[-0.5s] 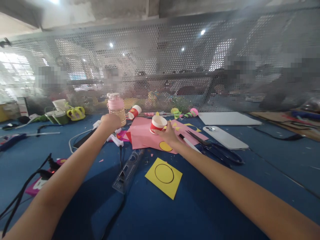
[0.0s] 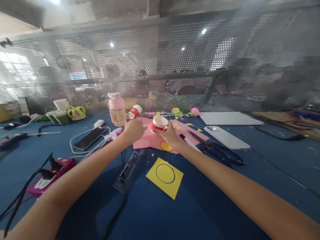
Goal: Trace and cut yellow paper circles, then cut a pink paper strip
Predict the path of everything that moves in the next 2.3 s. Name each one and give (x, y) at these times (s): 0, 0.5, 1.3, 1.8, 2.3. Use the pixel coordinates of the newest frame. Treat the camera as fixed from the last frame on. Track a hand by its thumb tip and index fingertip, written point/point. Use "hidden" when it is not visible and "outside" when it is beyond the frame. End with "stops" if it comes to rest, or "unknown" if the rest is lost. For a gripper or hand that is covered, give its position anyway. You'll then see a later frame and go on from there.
red and white paper cup: (159, 124) (160, 124) (163, 124) (169, 121) (168, 121)
left hand: (146, 127)/(139, 126) (159, 149)/(154, 134) (160, 145)/(158, 134) unknown
right hand: (154, 130)/(161, 122) (155, 130)/(162, 123) (158, 129)/(166, 121) (163, 123)/(174, 120) (162, 123)/(172, 121)

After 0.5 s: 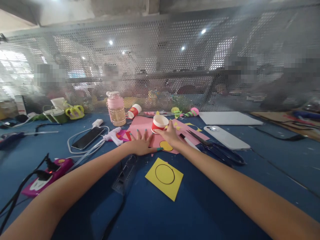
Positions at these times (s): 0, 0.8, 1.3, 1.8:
red and white paper cup: (160, 124) (163, 124) (169, 121) (168, 121)
right hand: (154, 130)/(162, 123) (157, 128)/(166, 121) (163, 122)/(174, 120) (162, 123)/(172, 121)

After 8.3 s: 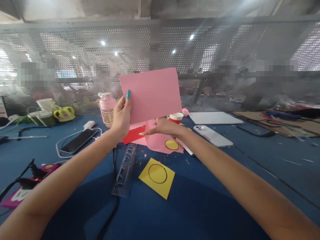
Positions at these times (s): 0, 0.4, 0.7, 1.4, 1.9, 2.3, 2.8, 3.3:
folded pink paper sheet: (151, 95) (155, 99) (163, 121) (162, 140) stops
large pink paper with cut edges: (159, 140) (159, 140) (159, 140) (159, 140) (149, 136) (146, 140) stops
left hand: (130, 92)/(135, 92) (131, 103)/(136, 107) (134, 105)/(137, 110) (137, 101)/(138, 109) (138, 109)/(142, 117) (140, 119)/(143, 128) (146, 119)/(149, 111) (153, 119)/(154, 128)
right hand: (143, 134)/(145, 122) (161, 102)/(154, 102) (166, 118)/(169, 119) (133, 134)/(132, 142) (150, 118)/(155, 123) (160, 111)/(170, 118) (152, 111)/(163, 121) (154, 122)/(168, 128)

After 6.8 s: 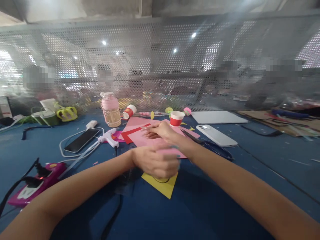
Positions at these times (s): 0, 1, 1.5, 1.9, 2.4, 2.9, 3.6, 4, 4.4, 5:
left hand: (166, 170)/(171, 168) (169, 167)/(170, 164) (169, 166)/(169, 163) (170, 165)/(170, 162) (163, 148)/(164, 146) (151, 120)/(151, 118) (146, 119)/(146, 124) (127, 114)/(125, 115) (122, 117)/(121, 120) (117, 116)/(116, 118)

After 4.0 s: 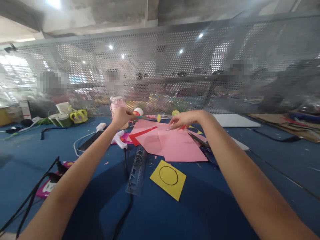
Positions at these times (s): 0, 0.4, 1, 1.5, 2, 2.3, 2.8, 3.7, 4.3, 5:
folded pink paper sheet: (180, 145) (180, 145) (180, 145) (180, 145) (180, 145) (176, 143) (184, 138) (183, 117) (186, 127) (189, 124)
yellow paper with traced circle: (169, 178) (169, 178) (169, 178) (169, 178) (169, 178) (169, 178) (172, 180) (166, 145) (162, 127) (162, 127)
left hand: (136, 116)/(134, 118) (131, 119)/(130, 122) (126, 118)/(125, 120) (119, 120)/(113, 117) (150, 129)/(147, 127) (159, 163)/(161, 140) (187, 177)/(176, 153) unknown
right hand: (167, 132)/(170, 129) (162, 134)/(166, 132) stops

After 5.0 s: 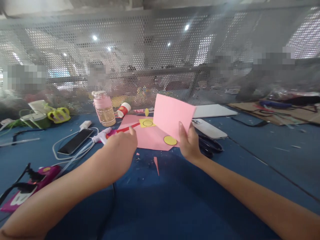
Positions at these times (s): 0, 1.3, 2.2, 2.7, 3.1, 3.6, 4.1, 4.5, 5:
folded pink paper sheet: (173, 117) hidden (150, 115) (157, 126) (165, 132) (164, 131) (152, 119) (149, 118) (148, 118)
clear plastic stencil ruler: hidden (161, 128) (193, 109) (186, 110) (191, 106) (195, 102) (195, 104) (188, 105) (185, 110)
right hand: (179, 126)/(175, 116) (158, 134)/(161, 140) (175, 123)/(182, 124) (166, 131)/(178, 121) (169, 127)/(183, 119) (171, 126)/(185, 117) (170, 127)/(182, 122) (168, 129)/(178, 124) (169, 129)/(177, 124)

